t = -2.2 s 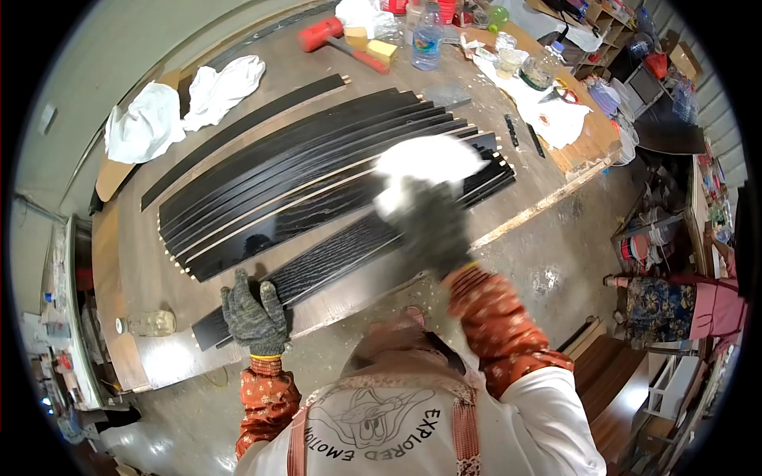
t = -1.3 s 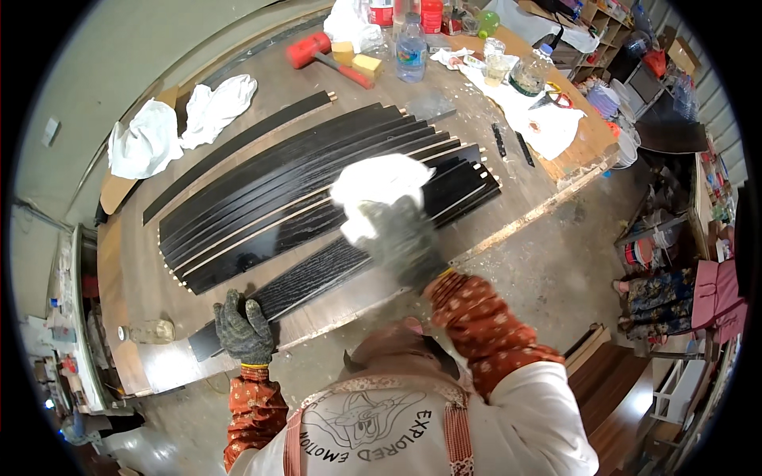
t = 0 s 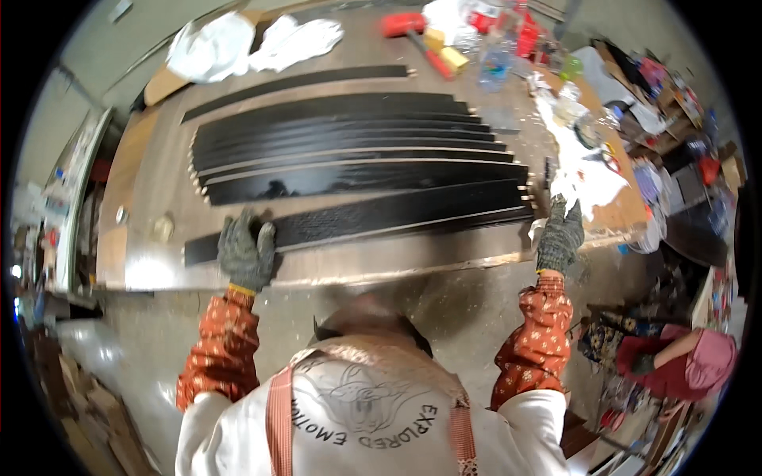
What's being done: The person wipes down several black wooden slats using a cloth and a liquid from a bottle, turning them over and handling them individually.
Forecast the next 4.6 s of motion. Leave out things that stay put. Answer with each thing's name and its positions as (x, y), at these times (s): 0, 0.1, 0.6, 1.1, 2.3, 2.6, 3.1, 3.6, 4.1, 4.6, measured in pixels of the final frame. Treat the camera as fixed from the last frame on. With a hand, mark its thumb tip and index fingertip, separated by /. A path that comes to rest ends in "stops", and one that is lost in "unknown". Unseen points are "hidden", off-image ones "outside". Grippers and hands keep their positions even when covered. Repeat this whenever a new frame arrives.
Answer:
white wiping cloth: (564, 196) (518, 174) (385, 193) (316, 222) (166, 263) (170, 260) (187, 256) (197, 244) stops
black wooden slat: (363, 218) (363, 218) (363, 218) (363, 218) (341, 257) (341, 246) (326, 240) (308, 229) stops
left hand: (269, 229)/(251, 212) (278, 228)/(257, 206) (386, 242)/(386, 206) (320, 230)/(303, 209) (169, 274)/(158, 272) (177, 268)/(165, 267) (192, 278)/(180, 259) (199, 263)/(190, 245) (199, 261)/(184, 238) (199, 260)/(183, 237)
right hand: (556, 199)/(573, 198) (500, 184)/(525, 168) (433, 185)/(433, 163) (432, 186)/(436, 180) (440, 203)/(439, 191) (441, 199)/(440, 188) (436, 193)/(436, 182) (423, 216)/(434, 171) (419, 218)/(435, 175) (422, 217)/(439, 178)

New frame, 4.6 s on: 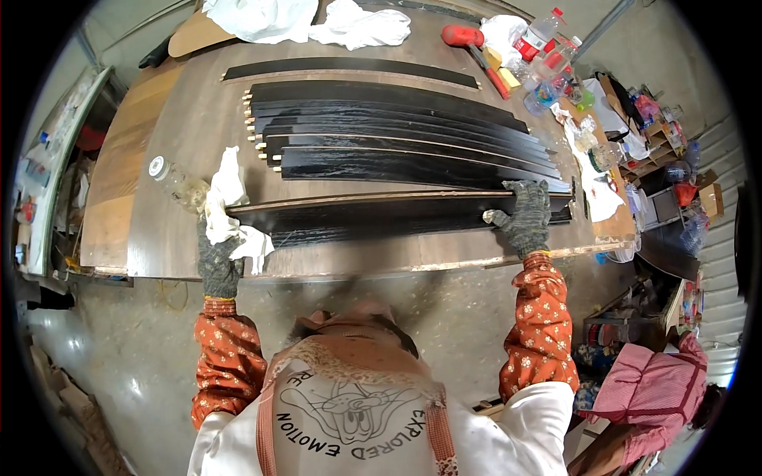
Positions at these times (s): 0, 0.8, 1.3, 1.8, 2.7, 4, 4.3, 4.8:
white wiping cloth: (230, 214) (230, 212) (239, 210) (355, 193) (303, 240) (337, 237) (368, 213) (470, 155)
clear bottle with white cap: (180, 184) (180, 184) (180, 184) (180, 184) (180, 184) hidden hidden (201, 146)
black wooden slat: (387, 214) (381, 209) (393, 208) (421, 201) (424, 209) stops
left hand: (237, 238)/(213, 208) (238, 235)/(217, 207) (240, 225)/(224, 204) (358, 223)/(345, 199) (264, 285)/(258, 250) (299, 208)/(327, 165) (337, 198)/(346, 155) (219, 149)/(198, 134)
right hand: (489, 215)/(507, 183) (484, 210)/(504, 183) (490, 192)/(498, 190) (495, 190)/(500, 189) (300, 266)/(299, 221) (345, 260)/(373, 223) (372, 238)/(393, 206) (449, 161)/(474, 141)

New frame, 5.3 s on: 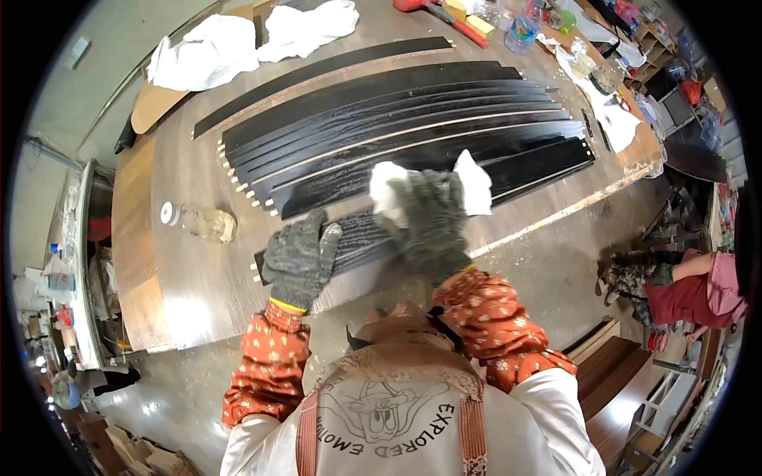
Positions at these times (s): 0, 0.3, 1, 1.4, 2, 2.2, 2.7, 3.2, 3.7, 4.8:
white wiping cloth: (431, 187) (545, 147) (479, 167) (564, 141) (596, 140) (538, 161) (448, 181) (392, 249) (388, 253) (519, 273)
clear bottle with white cap: (200, 221) (200, 221) (200, 221) (200, 221) (200, 221) (200, 221) (200, 221) (200, 221) (200, 221) (232, 184)
left hand: (331, 229)/(319, 215) (334, 224)/(324, 217) (326, 228)/(320, 221) (323, 227)/(316, 224) (325, 230)/(316, 217) (325, 230)/(307, 204) (209, 248)/(171, 246) (363, 244)/(363, 210) (345, 252)/(337, 211) (256, 195)/(232, 167)
right hand: (389, 214)/(406, 179) (525, 150)/(547, 139) (470, 178)/(496, 152) (564, 148)/(582, 141) (594, 158)/(593, 167) (546, 166)/(564, 149) (453, 192)/(461, 167) (439, 228)/(440, 196) (437, 238)/(450, 167) (498, 282)/(517, 257)

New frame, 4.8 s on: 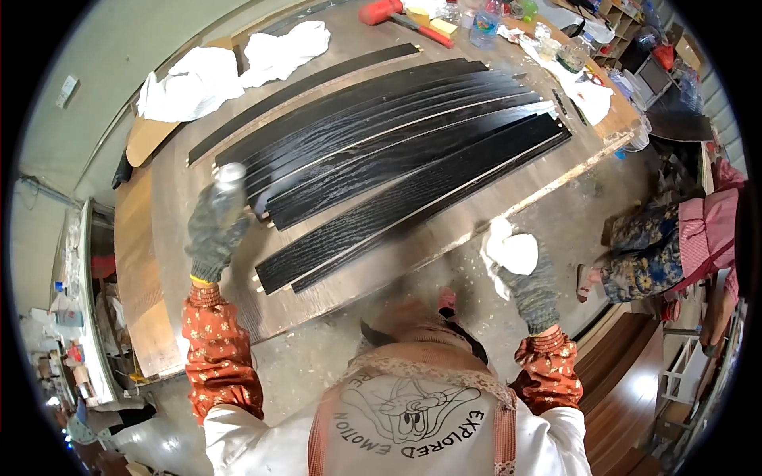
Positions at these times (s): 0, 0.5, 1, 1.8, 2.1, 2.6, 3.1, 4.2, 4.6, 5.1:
white wiping cloth: (510, 252) (556, 250) (567, 263) (564, 156) (529, 117) (526, 118) (516, 130) (554, 121) (548, 133) (509, 148)
clear bottle with white cap: (223, 202) (396, 172) (503, 123) (307, 208) (179, 239) stops
black wooden slat: (417, 190) (417, 190) (417, 190) (417, 190) (417, 190) (417, 190) (426, 215) (434, 210) (423, 209) (419, 201)
left hand: (247, 212)/(222, 189) (380, 199)/(378, 165) (490, 144)/(484, 122) (317, 235)/(303, 202) (191, 238)/(178, 222) (302, 256)/(275, 235) (334, 263)/(301, 239) (323, 270)/(290, 244) (325, 266)/(292, 243) (324, 264)/(294, 241)
right hand: (490, 264)/(505, 237) (540, 262)/(555, 240) (560, 271)/(574, 252) (559, 161)/(571, 142) (523, 132)/(532, 101) (504, 129)/(514, 117) (491, 157)/(488, 142) (536, 131)/(544, 120) (536, 151)/(537, 140) (510, 169)/(510, 155)

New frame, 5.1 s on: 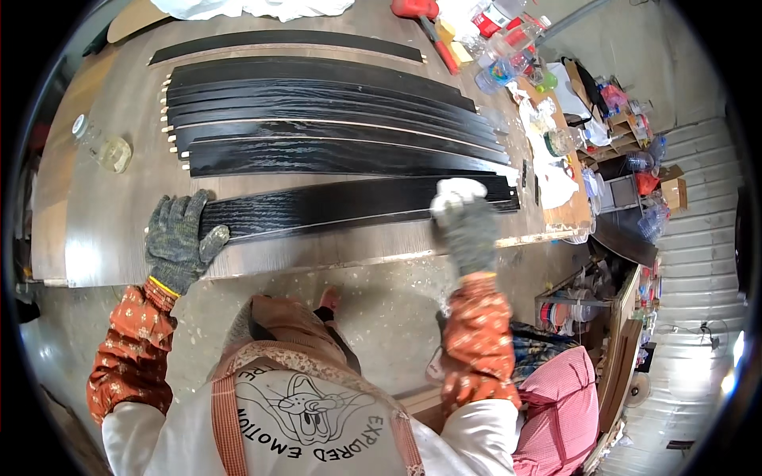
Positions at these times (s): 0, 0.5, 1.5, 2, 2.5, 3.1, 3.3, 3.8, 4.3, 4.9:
white wiping cloth: (457, 195) (483, 180) (290, 197) (399, 174) (283, 185) (392, 170) (420, 170) (370, 168) (364, 164) (360, 162)
clear bottle with white cap: (104, 144) (104, 144) (104, 144) (104, 144) (104, 144) (104, 144) (104, 144) (134, 145) (230, 198) (240, 199)
black wooden slat: (345, 201) (346, 207) (366, 201) (316, 196) (311, 196) (317, 199) stops
left hand: (226, 229)/(207, 192) (226, 232)/(207, 195) (223, 230)/(204, 193) (193, 236)/(181, 198) (198, 238)/(187, 198) (197, 241)/(190, 204) (129, 202)/(120, 182) (158, 152)/(142, 120) (227, 203)/(235, 183) (233, 203)/(244, 183)
right hand: (448, 214)/(455, 202) (456, 194)/(463, 180) (298, 226)/(293, 200) (387, 200)/(394, 176) (281, 218)/(277, 190) (373, 196)/(385, 171) (406, 184)/(423, 162) (356, 192)/(366, 165) (346, 185)/(356, 163) (344, 184)/(354, 163)

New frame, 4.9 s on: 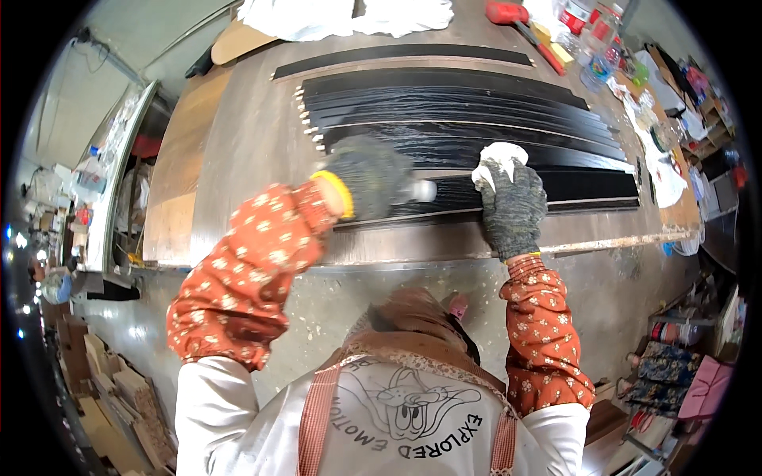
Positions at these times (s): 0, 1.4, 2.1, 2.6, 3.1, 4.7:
white wiping cloth: (499, 162) (406, 188) (411, 175) (490, 169) (536, 172) (402, 178)
clear bottle with white cap: (396, 188) (246, 157) stops
black wooden slat: (462, 194) (486, 197) (470, 191) (465, 199) (474, 205) (503, 202)
left hand: (386, 194)/(396, 178) (371, 229)/(344, 167) (369, 228)/(341, 169) (371, 228)/(346, 171) (369, 226)/(351, 179) (361, 234)/(341, 184)
right hand: (487, 182)/(494, 163) (408, 222)/(401, 193) (415, 209)/(416, 181) (487, 206)/(488, 174) (517, 201)/(526, 178) (398, 211)/(410, 170)

